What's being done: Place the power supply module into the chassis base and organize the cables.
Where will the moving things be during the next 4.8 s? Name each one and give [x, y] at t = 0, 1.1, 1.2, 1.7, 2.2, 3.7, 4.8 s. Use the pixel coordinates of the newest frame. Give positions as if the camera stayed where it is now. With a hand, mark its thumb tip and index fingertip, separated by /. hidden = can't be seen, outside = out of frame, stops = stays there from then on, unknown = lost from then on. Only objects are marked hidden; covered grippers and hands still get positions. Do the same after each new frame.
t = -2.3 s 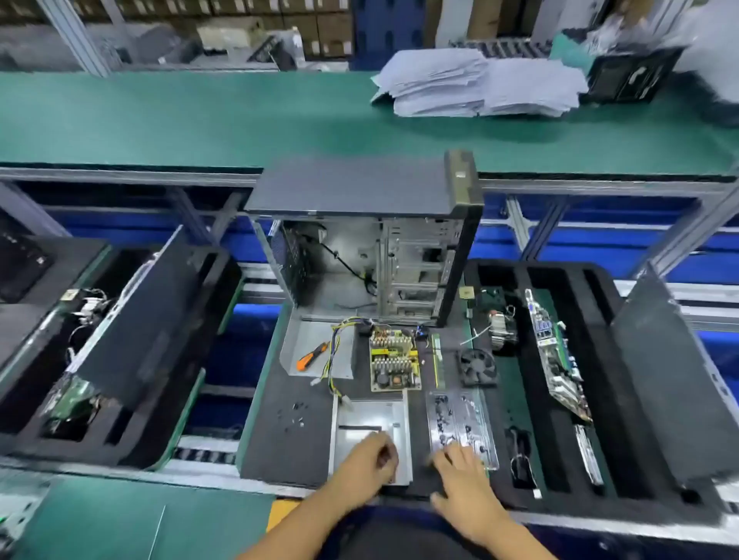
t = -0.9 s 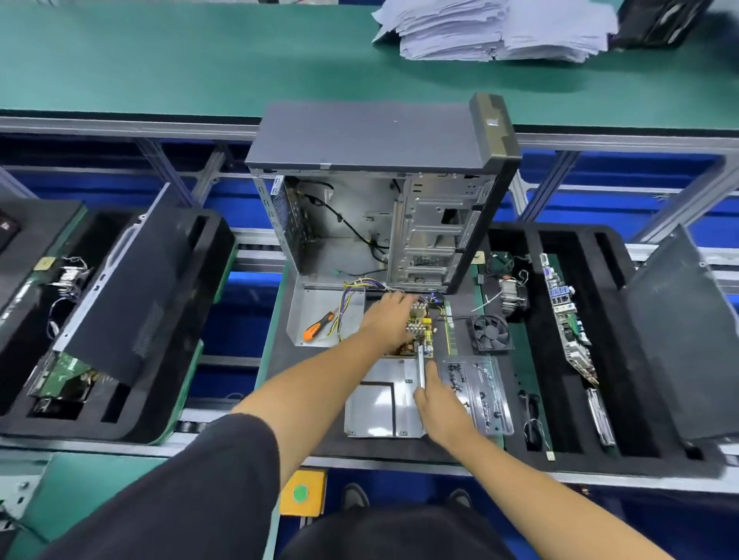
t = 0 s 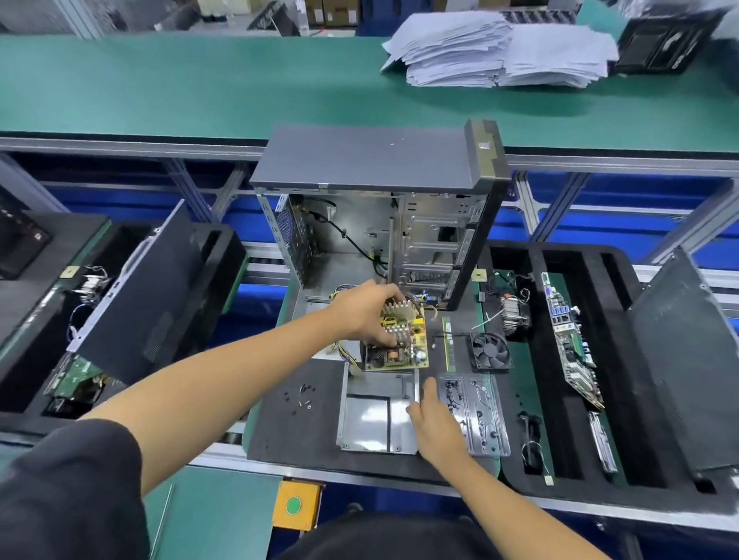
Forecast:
power supply circuit board with cables: [397, 339] [396, 337] [396, 352] [399, 393] [392, 406] [385, 412] [387, 404]
silver metal power supply base: [379, 412] [388, 407] [387, 413] [387, 416] [387, 419] [390, 418] [395, 417]
left hand: [398, 344]/[400, 299] [391, 344]/[401, 292] [389, 363]/[401, 313] [393, 397]/[410, 353] [379, 410]/[396, 369] [368, 418]/[397, 377] [383, 412]/[384, 373]
right hand: [418, 402]/[421, 390] [426, 400]/[427, 395] [427, 399]/[429, 389] [431, 402]/[430, 404] [427, 401]/[430, 403] [428, 399]/[431, 403] [429, 367]/[429, 362]

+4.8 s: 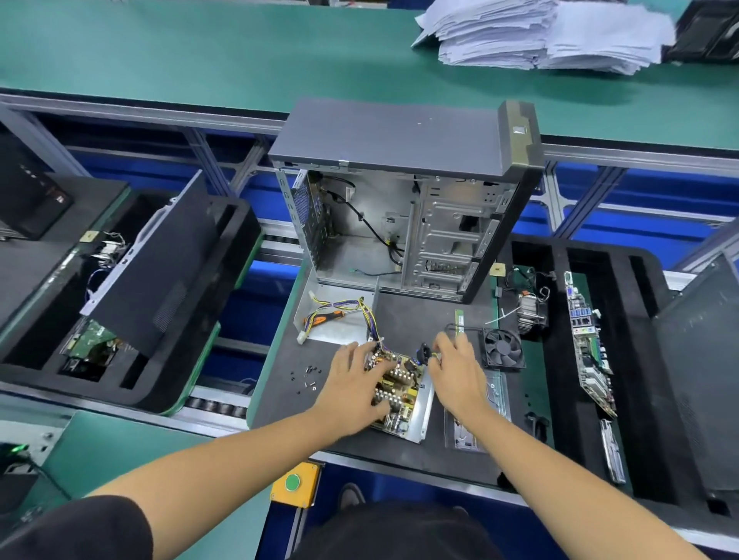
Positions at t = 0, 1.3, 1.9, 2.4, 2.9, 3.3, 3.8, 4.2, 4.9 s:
power supply circuit board with cables: [393, 393] [401, 395] [402, 384] [402, 379] [397, 378] [401, 378] [400, 376] [401, 378] [390, 368]
silver metal power supply base: [400, 406] [405, 419] [396, 400] [396, 392] [395, 388] [398, 387] [398, 384] [399, 383] [385, 378]
left hand: [388, 400]/[391, 361] [387, 435]/[396, 380] [373, 407]/[412, 364] [372, 394]/[417, 362] [371, 386]/[420, 359] [379, 387]/[420, 358] [376, 383]/[418, 356] [377, 385]/[420, 350] [315, 369]/[319, 362]
right hand: [438, 359]/[438, 355] [400, 335]/[397, 330] [427, 325]/[423, 320] [423, 323]/[428, 320] [439, 318]/[443, 316] [435, 322]/[437, 325] [435, 328]/[430, 318] [436, 339]/[446, 332] [428, 408]/[429, 402]

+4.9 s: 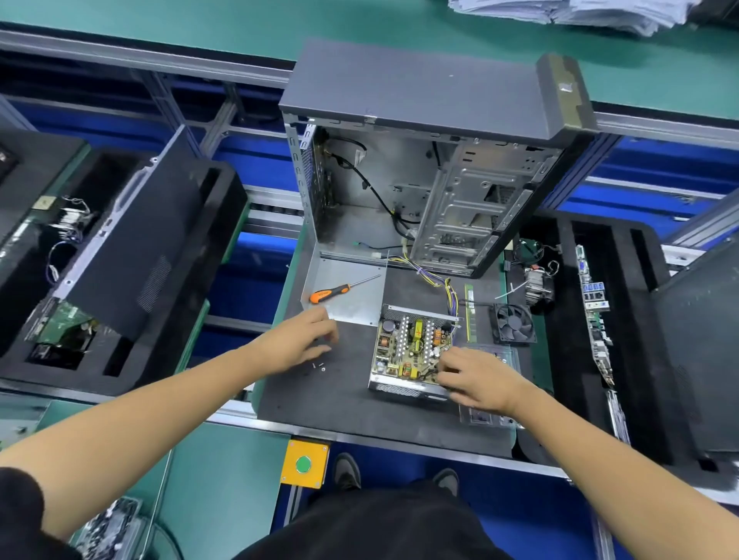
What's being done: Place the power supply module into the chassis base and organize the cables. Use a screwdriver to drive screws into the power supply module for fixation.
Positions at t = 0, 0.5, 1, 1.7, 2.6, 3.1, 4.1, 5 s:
orange-handled screwdriver: [333, 292] [333, 292] [333, 292] [333, 292] [326, 262] [423, 253] [457, 267] [473, 294]
small screw: hidden hidden hidden [327, 333] [319, 314] [380, 309] [421, 322] hidden
left hand: [327, 350]/[331, 343] [305, 364]/[313, 358] [305, 376]/[308, 369] [327, 337]/[324, 335] [320, 317]/[318, 313] [373, 312]/[375, 308] [412, 325]/[419, 322] [435, 341]/[437, 328]
right hand: [449, 387]/[450, 381] [441, 383]/[442, 374] [447, 391]/[441, 393] [439, 338]/[439, 346] [329, 268]/[326, 262] [426, 259]/[424, 238] [460, 269]/[459, 249] [475, 296]/[467, 278]

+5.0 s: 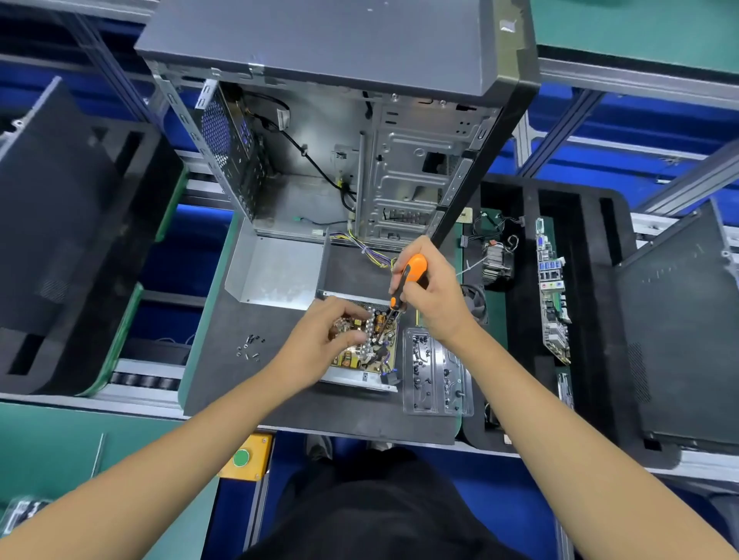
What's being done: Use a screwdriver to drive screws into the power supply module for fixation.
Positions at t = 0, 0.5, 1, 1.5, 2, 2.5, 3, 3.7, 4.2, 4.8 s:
power supply circuit board with cables: [365, 344] [369, 350] [374, 351] [367, 342] [352, 359] [350, 361] [349, 355] [359, 356] [359, 356] [357, 340]
orange-handled screwdriver: [405, 283] [399, 294] [393, 297] [398, 300] [421, 298] [424, 298] [428, 297] [432, 287] [431, 283] [444, 278]
left hand: [366, 334]/[369, 319] [390, 333]/[385, 315] [393, 333]/[380, 313] [383, 348]/[384, 335] [387, 373]/[408, 371] [391, 384]/[412, 381] [398, 370]/[406, 354] [407, 360]/[408, 341] [407, 356]/[408, 332] [369, 299]/[380, 295]
right hand: [406, 285]/[396, 265] [399, 300]/[388, 282] [391, 309]/[383, 290] [397, 309]/[384, 293] [421, 305]/[404, 291] [425, 304]/[407, 288] [428, 303]/[412, 286] [431, 294]/[421, 269] [432, 287]/[419, 265] [442, 282]/[432, 262]

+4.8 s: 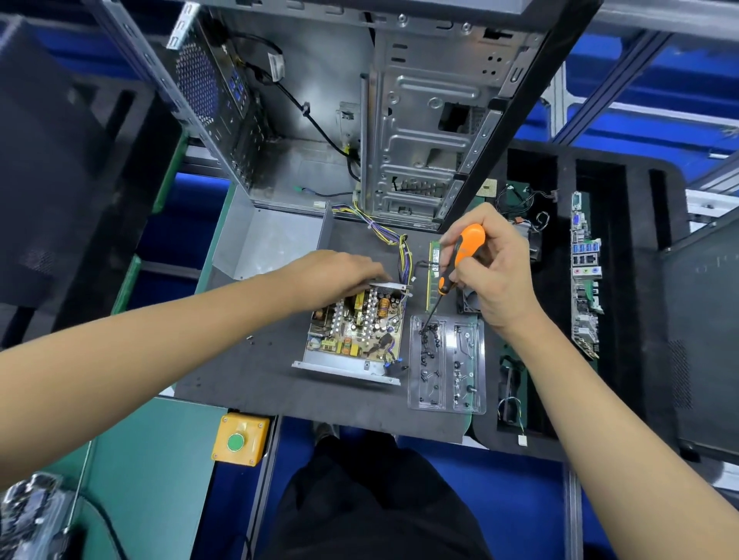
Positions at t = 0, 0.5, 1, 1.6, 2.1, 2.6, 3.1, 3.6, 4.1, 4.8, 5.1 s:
power supply circuit board with cables: [357, 327] [352, 346] [336, 357] [334, 345] stops
silver metal power supply base: [354, 336] [355, 358] [346, 368] [344, 348] stops
orange-handled screwdriver: [457, 261] [454, 271] [436, 270] [421, 253] [416, 253] [415, 264] [412, 271] [406, 279] [400, 291] stops
small screw: [423, 331] [418, 345] [393, 350] [381, 322] [379, 322] [377, 323] [375, 326] [374, 331] [369, 336] stops
left hand: [372, 281]/[385, 277] [344, 305]/[364, 292] [307, 330]/[316, 303] [310, 324]/[305, 301] [386, 329]/[401, 294] [382, 315]/[396, 302] [386, 317]/[393, 308] [385, 319]/[383, 312] [391, 322]/[383, 309] stops
right hand: [455, 265]/[443, 241] [455, 274]/[441, 251] [438, 270]/[422, 250] [424, 254]/[411, 232] [421, 255]/[405, 231] [420, 269]/[403, 243] [417, 274]/[401, 251] [410, 281]/[395, 260] [406, 294]/[391, 273] [400, 298]/[391, 278] [400, 297]/[392, 278]

